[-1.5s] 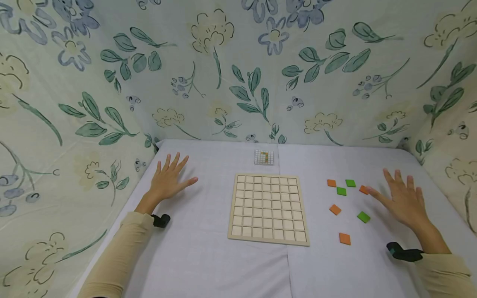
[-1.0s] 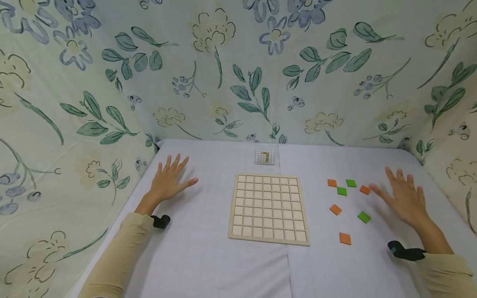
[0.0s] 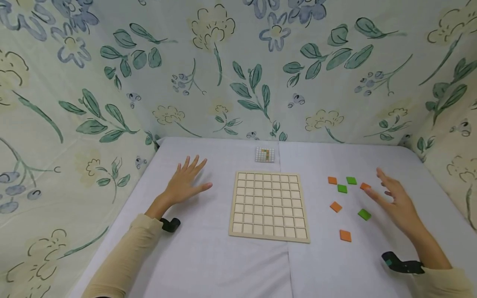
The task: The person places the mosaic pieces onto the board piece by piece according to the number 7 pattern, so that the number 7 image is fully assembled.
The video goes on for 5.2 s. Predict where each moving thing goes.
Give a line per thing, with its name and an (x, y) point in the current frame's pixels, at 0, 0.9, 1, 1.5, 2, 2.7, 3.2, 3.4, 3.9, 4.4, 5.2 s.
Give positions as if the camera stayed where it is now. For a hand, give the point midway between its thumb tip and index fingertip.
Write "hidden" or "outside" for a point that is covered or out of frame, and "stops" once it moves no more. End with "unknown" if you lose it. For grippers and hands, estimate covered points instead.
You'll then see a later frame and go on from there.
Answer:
orange square mosaic tile: (336, 207) (336, 207) (336, 207) (336, 207) (336, 207) (335, 206) (337, 205) (338, 204) (332, 194) (308, 188) (279, 179)
left hand: (212, 172) (232, 185) (233, 187) (237, 194) unknown
right hand: (379, 180) (357, 197) (356, 199) (351, 202) (347, 207) (344, 211) (346, 209) (346, 207) (341, 197) (316, 191) (286, 181)

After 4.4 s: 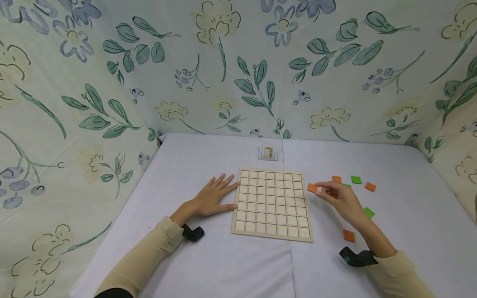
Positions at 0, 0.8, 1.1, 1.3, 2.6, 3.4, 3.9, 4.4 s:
orange square mosaic tile: (312, 188) (283, 178) (275, 177) (271, 177) (262, 181) stops
right hand: (320, 191) (290, 180) (281, 178) (277, 178) (267, 182) (268, 181) (280, 175) (308, 175)

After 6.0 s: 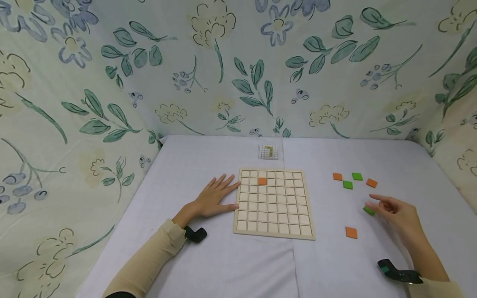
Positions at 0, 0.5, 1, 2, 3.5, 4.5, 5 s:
green square mosaic tile: (369, 210) (369, 210) (370, 209) (370, 208) (345, 191) (313, 181) (297, 178)
right hand: (374, 200) (377, 206) (376, 210) (376, 210) (351, 192) (317, 182) (301, 180)

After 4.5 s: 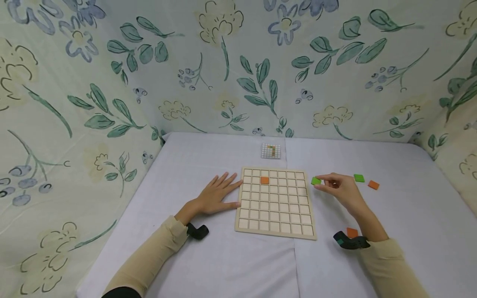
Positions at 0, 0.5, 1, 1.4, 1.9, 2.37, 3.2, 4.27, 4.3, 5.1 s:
green square mosaic tile: (316, 181) (300, 178) (284, 176) (276, 177) (274, 179) stops
right hand: (320, 183) (304, 180) (289, 178) (279, 178) (277, 180) (276, 181) (280, 178) (324, 200) (326, 201) (359, 225)

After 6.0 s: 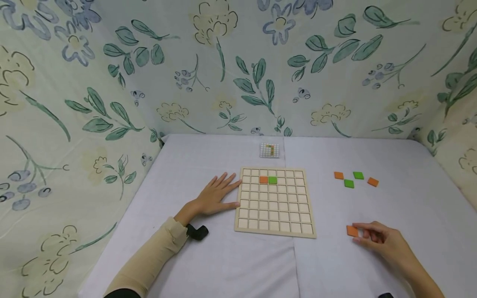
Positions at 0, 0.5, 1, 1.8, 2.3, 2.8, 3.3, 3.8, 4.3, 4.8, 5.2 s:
orange square mosaic tile: (352, 231) (352, 231) (352, 232) (336, 211) (325, 201) (311, 192) (300, 185) (292, 179) (286, 178) (282, 178) (282, 180)
right hand: (359, 234) (359, 234) (358, 234) (343, 213) (332, 204) (318, 195) (306, 187) (298, 180) (292, 179) (287, 179) (287, 180)

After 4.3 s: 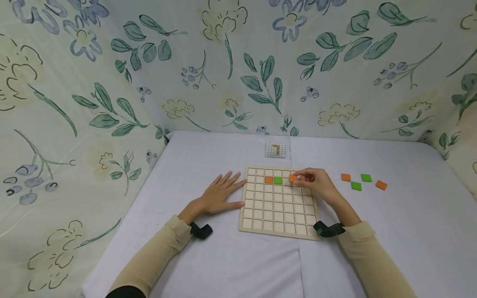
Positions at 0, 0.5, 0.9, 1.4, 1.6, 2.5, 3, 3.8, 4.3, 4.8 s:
right hand: (298, 179) (294, 180) (293, 181) (292, 181) (292, 181) (322, 174) (352, 176) (362, 185) (363, 187) (364, 189)

